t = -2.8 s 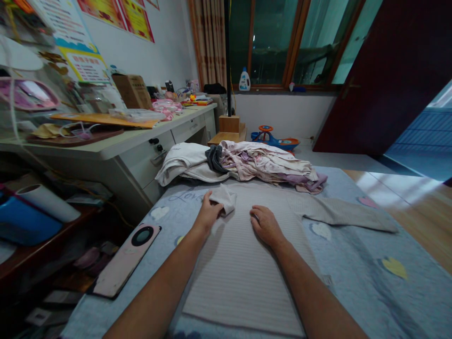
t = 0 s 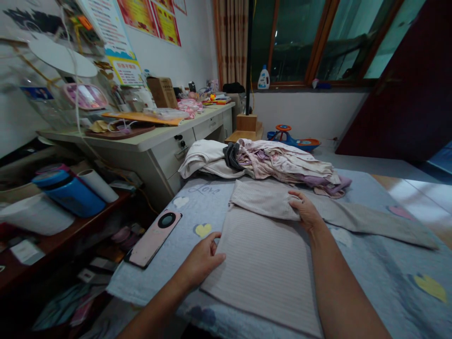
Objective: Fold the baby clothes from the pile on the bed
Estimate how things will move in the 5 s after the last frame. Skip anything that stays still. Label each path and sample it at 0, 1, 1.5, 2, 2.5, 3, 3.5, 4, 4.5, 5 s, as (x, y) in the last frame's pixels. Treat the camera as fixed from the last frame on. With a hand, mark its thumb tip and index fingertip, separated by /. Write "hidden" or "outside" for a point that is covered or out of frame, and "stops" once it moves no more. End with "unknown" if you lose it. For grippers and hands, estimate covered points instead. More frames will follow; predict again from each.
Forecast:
light grey ribbed long-sleeve top: (271, 245) (283, 245) (286, 245) (284, 246) (284, 247) (285, 247) (284, 249) (285, 248) (279, 248) (278, 248)
left hand: (224, 256)/(226, 238) (243, 218)/(250, 210) (257, 207)/(257, 197) (258, 196)/(256, 187) (260, 195)/(257, 186) (263, 198)/(259, 188) (264, 201)/(258, 189) (267, 199)/(268, 192) (270, 204)/(267, 192) (262, 197)/(261, 188)
right hand: (288, 203)/(289, 193) (314, 194)/(317, 183) (323, 196)/(327, 188) (324, 198)/(327, 190) (329, 199)/(334, 192) (332, 200)/(336, 193) (338, 206)/(341, 198) (326, 200)/(326, 189) (277, 207)/(287, 197) (288, 213)/(298, 202)

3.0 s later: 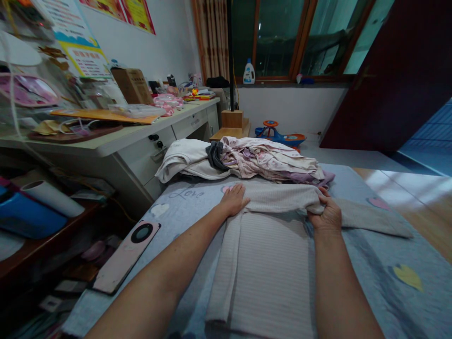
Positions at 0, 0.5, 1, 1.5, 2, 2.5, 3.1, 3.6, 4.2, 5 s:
light grey ribbed long-sleeve top: (273, 249) (272, 250) (272, 250) (267, 249) (266, 249) (270, 254) (273, 261) (273, 262) (273, 260) (272, 255)
left hand: (249, 199)/(245, 188) (250, 201)/(245, 189) (254, 200)/(254, 192) (257, 204)/(254, 192) (249, 197)/(247, 188) (241, 211)/(244, 202) (243, 224)/(244, 209) (243, 224)/(243, 210) (242, 225)/(243, 211) (232, 290)/(240, 256)
right hand: (316, 197)/(320, 190) (323, 202)/(325, 194) (311, 197)/(311, 187) (264, 207)/(274, 196) (275, 212)/(284, 201) (247, 244)/(238, 234) (226, 318)/(220, 321) (222, 326)/(223, 330) (226, 323)/(227, 336) (241, 249)/(238, 257)

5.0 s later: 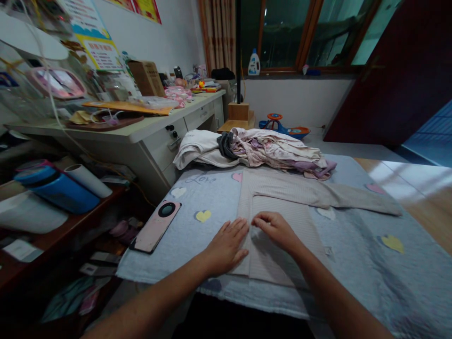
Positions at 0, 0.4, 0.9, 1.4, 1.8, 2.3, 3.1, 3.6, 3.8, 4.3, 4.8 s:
left hand: (247, 253)/(252, 228) (246, 266)/(253, 237) (248, 223)/(249, 224) (254, 185)/(252, 176) (255, 185)/(251, 176) (257, 191)/(254, 182) (256, 199)/(253, 188) (256, 218)/(253, 200) (253, 224)/(253, 205) (249, 251)/(253, 226) (254, 262)/(257, 230)
right hand: (254, 221)/(251, 227) (244, 206)/(244, 194) (255, 200)/(255, 191) (258, 199)/(258, 190) (261, 198)/(259, 190) (265, 197)/(260, 190) stops

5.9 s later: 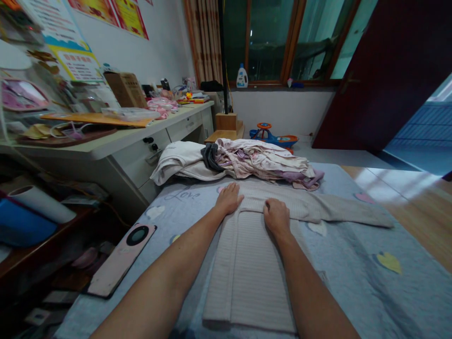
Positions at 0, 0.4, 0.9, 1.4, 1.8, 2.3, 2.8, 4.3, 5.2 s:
left hand: (242, 196)/(239, 186) (242, 199)/(241, 190) (247, 202)/(241, 190) (248, 202)/(241, 190) (250, 205)/(242, 190) (247, 201)/(248, 191) (245, 190)/(244, 183) (240, 193)/(245, 187) (252, 204)/(248, 193)
right hand: (266, 205)/(265, 202) (293, 202)/(293, 197) (304, 206)/(309, 201) (295, 206)/(293, 205) (257, 228)/(256, 228) (256, 234)/(253, 231) (246, 251)/(243, 245) (248, 272)/(244, 269) (238, 274)/(237, 272)

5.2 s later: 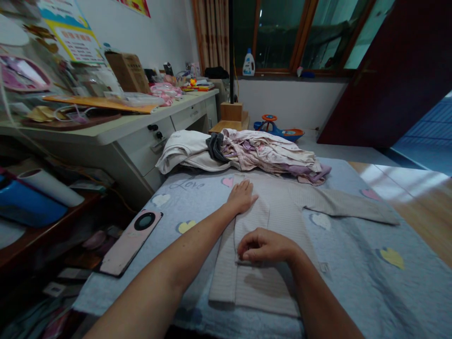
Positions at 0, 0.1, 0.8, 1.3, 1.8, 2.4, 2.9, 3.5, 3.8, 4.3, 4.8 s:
left hand: (257, 196)/(253, 185) (257, 196)/(253, 185) (255, 195)/(253, 185) (255, 195)/(253, 185) (255, 196)/(253, 185) (254, 189)/(251, 180) (253, 189)/(251, 180) (253, 190)/(251, 180) (253, 190)/(254, 181) (261, 212)/(262, 198) (260, 203)/(259, 192)
right hand: (244, 261)/(242, 260) (251, 248)/(249, 249) (270, 207)/(268, 203) (271, 203)/(267, 205) (267, 206)/(262, 198) (260, 214)/(263, 200) (248, 222)/(255, 204) (240, 259)/(235, 233) (239, 265)/(235, 238) (245, 267)/(234, 251) (252, 259)/(242, 246)

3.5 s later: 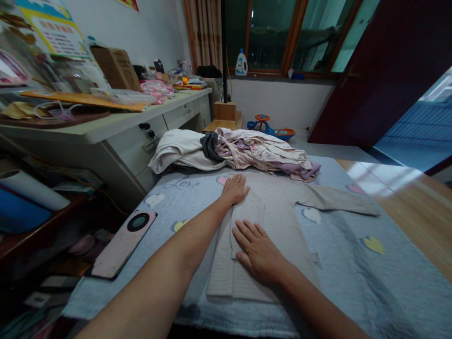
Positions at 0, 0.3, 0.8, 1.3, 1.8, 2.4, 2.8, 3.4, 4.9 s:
left hand: (248, 187)/(246, 178) (248, 187)/(249, 179) (256, 209)/(256, 195) (254, 200)/(253, 190) (248, 190)/(245, 180) (241, 181)/(243, 180) (238, 181)/(242, 181) (240, 182)/(241, 179) (246, 190)/(248, 186)
right hand: (237, 254)/(231, 230) (236, 260)/(231, 234) (242, 262)/(230, 247) (248, 254)/(238, 242) (249, 259)/(239, 242) (249, 254)/(242, 252) (253, 257)/(246, 254) (253, 257)/(245, 256) (257, 209)/(253, 200)

